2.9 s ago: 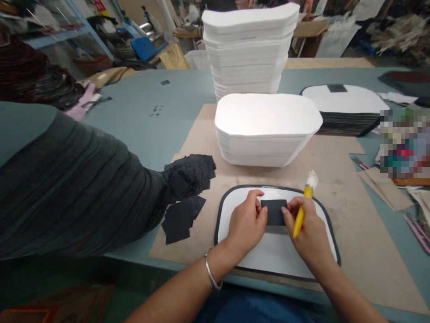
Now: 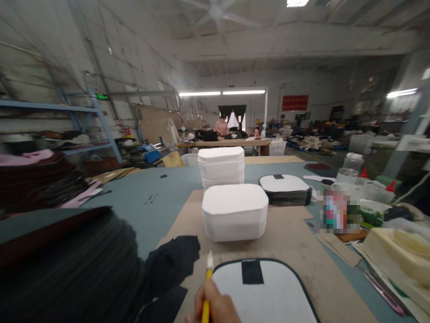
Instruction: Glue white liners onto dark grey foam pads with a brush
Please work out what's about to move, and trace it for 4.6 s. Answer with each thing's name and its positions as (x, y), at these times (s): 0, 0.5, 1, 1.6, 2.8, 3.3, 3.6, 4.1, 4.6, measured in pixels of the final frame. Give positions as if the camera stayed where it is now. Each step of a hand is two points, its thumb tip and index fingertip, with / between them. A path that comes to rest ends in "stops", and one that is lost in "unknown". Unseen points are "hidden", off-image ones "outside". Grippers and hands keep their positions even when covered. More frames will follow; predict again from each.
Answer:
yellow-handled glue brush: (208, 285) (156, 235) (270, 242) (331, 296) (331, 299) (260, 220) (227, 184) (218, 179) (230, 172)
dark grey foam pad: (62, 242) (33, 270) (204, 310) (268, 317) (264, 309) (262, 291) stops
right hand: (181, 312)/(187, 311) (127, 238)/(152, 232) (251, 250)/(264, 246) (319, 305)/(328, 305) (310, 308)/(323, 309) unknown

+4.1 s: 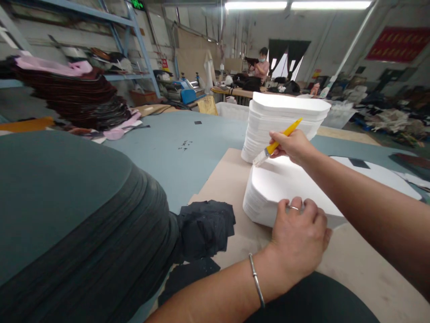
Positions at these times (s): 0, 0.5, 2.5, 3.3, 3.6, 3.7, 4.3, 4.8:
yellow-handled glue brush: (277, 144) (299, 137) (415, 202) outside (357, 187) (344, 188) (420, 245) outside
white oval liner: (296, 184) (296, 184) (296, 184) (300, 178) (302, 175) (291, 149) (342, 133) (355, 308)
left hand: (331, 229)/(320, 215) (329, 228)/(320, 213) (301, 182)/(299, 182) unknown
right hand: (270, 134)/(271, 142) (292, 142)/(292, 141) (396, 194)/(401, 205) outside (342, 196)/(343, 191) (327, 202)/(331, 195) (370, 222)/(359, 217) outside

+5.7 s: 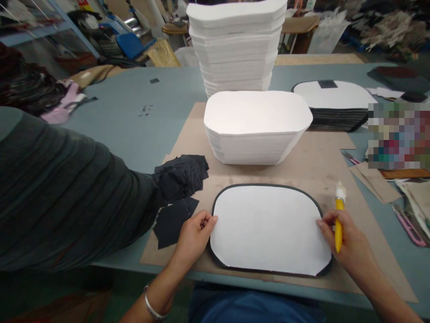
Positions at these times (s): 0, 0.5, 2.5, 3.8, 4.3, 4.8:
yellow-handled glue brush: (339, 216) (339, 216) (336, 224) hidden hidden (283, 232)
left hand: (217, 218)/(212, 229) (217, 218)/(212, 229) (212, 225)/(210, 229) (246, 232)/(249, 221) (166, 237)/(168, 237) (159, 240)/(164, 241)
right hand: (318, 222)/(325, 222) (319, 224)/(325, 221) (312, 231)/(322, 223) unknown

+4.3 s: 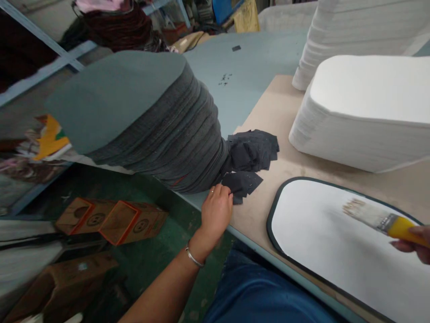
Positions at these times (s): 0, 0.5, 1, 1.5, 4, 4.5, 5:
yellow-handled glue brush: hidden (403, 259) (344, 228) (414, 253) hidden outside outside
small black fabric patch: (232, 188) (234, 192) (288, 216) (350, 231) hidden hidden hidden
dark grey foam pad: (114, 94) (114, 94) (114, 94) (114, 94) (303, 235) (359, 251) (344, 239)
left hand: (229, 196)/(230, 197) (226, 196)/(229, 198) (276, 218)/(280, 224) (337, 225)/(338, 210) (221, 185)/(242, 193) (296, 211)/(280, 216) (281, 204)/(267, 211)

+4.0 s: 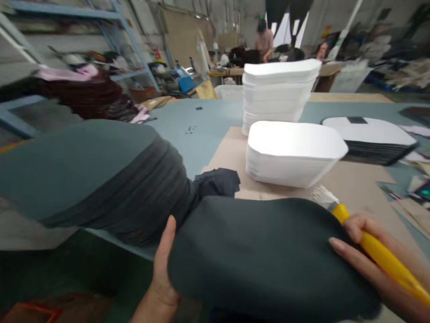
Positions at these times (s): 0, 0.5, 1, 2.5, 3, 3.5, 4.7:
yellow-handled glue brush: hidden (399, 261) (385, 245) hidden hidden hidden (291, 98)
dark grey foam pad: (269, 256) (313, 257) (304, 251) (302, 240) stops
left hand: (189, 224)/(211, 228) (260, 235)/(250, 244) (250, 232)/(240, 244) unknown

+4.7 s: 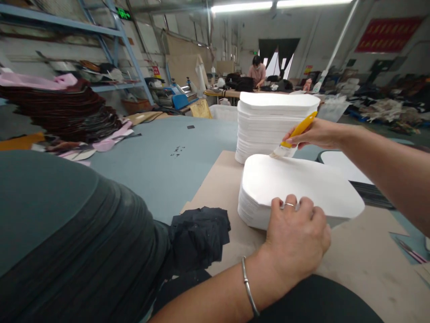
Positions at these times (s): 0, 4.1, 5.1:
yellow-handled glue brush: (294, 135) outside outside
white oval liner: (301, 185) hidden outside
right hand: (286, 143)/(285, 141) outside outside

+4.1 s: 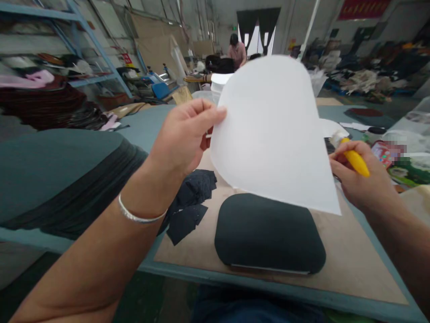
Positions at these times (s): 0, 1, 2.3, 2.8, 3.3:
yellow-handled glue brush: (351, 154) (328, 220) (321, 216) (301, 209) (285, 213)
white oval liner: (274, 135) (267, 221) (266, 219) (272, 218) (272, 218)
left hand: (228, 112)/(218, 120) (225, 217)/(220, 226) (226, 217)/(219, 220) (260, 230)/(260, 209) (258, 227)/(259, 210)
right hand: (323, 161)/(334, 157) (311, 224)/(317, 225) (309, 221)/(312, 221) (289, 219)/(289, 214) (273, 217)/(273, 212)

